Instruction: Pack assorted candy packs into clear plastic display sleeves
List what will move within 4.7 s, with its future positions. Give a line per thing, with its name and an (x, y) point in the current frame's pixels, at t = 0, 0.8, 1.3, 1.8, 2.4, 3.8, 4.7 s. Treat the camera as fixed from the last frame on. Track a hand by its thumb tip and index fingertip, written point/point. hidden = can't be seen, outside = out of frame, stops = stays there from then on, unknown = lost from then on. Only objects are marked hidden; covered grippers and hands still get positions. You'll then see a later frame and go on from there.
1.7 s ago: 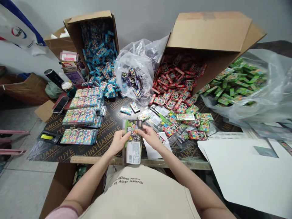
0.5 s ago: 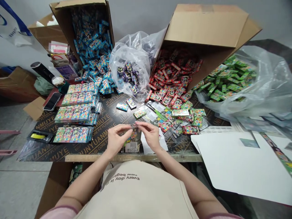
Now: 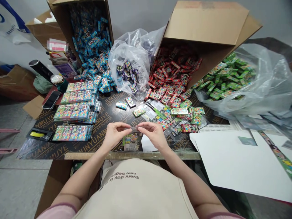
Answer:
clear display sleeve with printed card: (131, 140) (117, 136) (115, 135) (116, 132) (116, 127) (112, 125) (118, 126)
blue candy pack: (121, 106) (121, 106) (122, 109) (127, 113) (134, 122) hidden hidden
purple candy pack: (130, 102) (130, 102) (130, 102) (130, 102) (130, 102) (127, 113) (135, 124)
left hand: (133, 130)/(131, 128) (107, 126)/(106, 126) (101, 128)/(100, 127) (111, 137)/(121, 130) (125, 133)/(129, 119) (121, 127)/(116, 111) (127, 131)/(124, 111)
right hand: (138, 128)/(137, 126) (136, 111)/(136, 104) (125, 113)/(124, 106) (131, 119)/(123, 110) (134, 130)/(133, 119) (126, 119)/(127, 105) (131, 132)/(130, 117)

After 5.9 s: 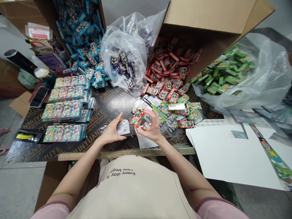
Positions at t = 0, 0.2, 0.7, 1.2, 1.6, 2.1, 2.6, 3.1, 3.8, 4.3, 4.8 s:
clear display sleeve with printed card: (116, 128) (116, 129) (116, 129) (114, 129) (109, 128) (107, 129) (108, 131) (121, 133) (119, 141) (121, 146) (121, 148)
red candy pack: (137, 119) (135, 123) (131, 126) (126, 125) (119, 122) (119, 124) hidden hidden hidden hidden hidden
green candy pack: (136, 110) (136, 110) (136, 110) (135, 112) (135, 109) (133, 115) (129, 124) (123, 116) hidden hidden hidden
left hand: (125, 136)/(122, 112) (125, 137)/(121, 112) (126, 138)/(119, 112) (123, 135)/(115, 111) (118, 132)/(108, 111) (118, 134)/(108, 112) (119, 135)/(113, 114) (122, 125)/(111, 111) (113, 128)/(112, 124) (113, 131)/(112, 129) (118, 134)/(115, 131)
right hand: (135, 128)/(140, 112) (135, 130)/(136, 117) (132, 138)/(131, 121) (133, 114)/(134, 105) (136, 104)/(136, 103) (133, 112)/(135, 100) (131, 129)/(125, 116) (130, 118)/(136, 107) (127, 125)/(130, 116) (126, 128)/(128, 124) (123, 133)/(124, 130)

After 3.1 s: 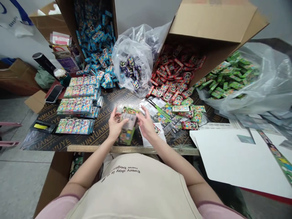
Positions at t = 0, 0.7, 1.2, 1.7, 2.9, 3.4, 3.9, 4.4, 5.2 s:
clear display sleeve with printed card: (127, 127) (126, 133) (127, 138) (127, 139) (129, 140) (129, 141) (129, 141) (117, 133) (118, 134)
left hand: (128, 119)/(119, 107) (121, 121)/(120, 118) (122, 122)/(120, 122) (126, 125)/(123, 123) (125, 129)/(130, 127) (125, 131)/(124, 132) (128, 130)/(125, 133) (117, 132)/(120, 119) (122, 124)/(124, 118)
right hand: (137, 112)/(142, 105) (133, 118)/(136, 111) (133, 120)/(135, 118) (130, 124)/(131, 123) (146, 125)/(144, 126) (130, 123)/(134, 124) (124, 126)/(128, 126) (140, 126)/(141, 126) (139, 128)/(141, 128)

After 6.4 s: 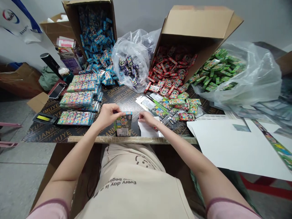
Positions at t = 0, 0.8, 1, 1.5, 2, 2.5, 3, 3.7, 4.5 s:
left hand: (125, 113)/(121, 115) (125, 112)/(126, 114) (125, 112)/(126, 114) (124, 113)/(126, 114) (124, 113)/(126, 115) (124, 113)/(126, 115) (124, 114)/(124, 116) (119, 115)/(120, 115) (110, 127)/(114, 122)
right hand: (139, 121)/(140, 120) (140, 121)/(141, 121) (141, 123)/(141, 121) (140, 123)/(143, 121) (141, 122)/(140, 120) (140, 119)/(140, 120) (141, 116)/(140, 118) (121, 113)/(125, 112) (129, 112)/(128, 110)

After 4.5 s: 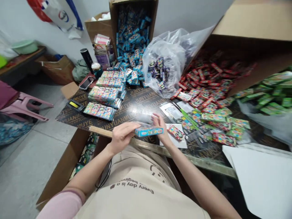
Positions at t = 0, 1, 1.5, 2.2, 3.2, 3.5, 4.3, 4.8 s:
clear display sleeve with printed card: (149, 132) (98, 108) (100, 106) stops
clear display sleeve with printed card: hidden (191, 125) (191, 125) (190, 123) (142, 143) (138, 143) (141, 141) (141, 126)
left hand: (134, 129)/(139, 125) (112, 112)/(101, 98) unknown
right hand: (152, 117)/(151, 114) (144, 132)/(141, 127) (225, 147)/(250, 146) (185, 129)/(195, 125) (153, 124)/(154, 121) (145, 128)/(149, 126) (147, 130)/(147, 120) (145, 139)/(143, 133)

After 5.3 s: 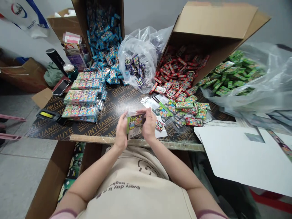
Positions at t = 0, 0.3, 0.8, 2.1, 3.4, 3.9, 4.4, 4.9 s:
clear display sleeve with printed card: (135, 126) (133, 125) (133, 128) (119, 117) (121, 118) (120, 117) (122, 120) (117, 120)
bunch of blue candy packs: (113, 77) (113, 77) (113, 77) (113, 77) (114, 73) (118, 82) (120, 85) (120, 85)
left hand: (128, 119)/(131, 114) (125, 110)/(133, 112) (132, 121)/(131, 120) (101, 112)/(98, 111) (131, 125)/(131, 112) (130, 124)/(130, 112) (132, 127)/(132, 116) (139, 111)/(133, 103)
right hand: (151, 109)/(136, 109) (145, 112)/(135, 114) (143, 118)/(139, 117) (134, 123)/(134, 117) (108, 75)/(112, 68) (118, 93)/(117, 84) (135, 105)/(136, 95) (137, 103)/(142, 92)

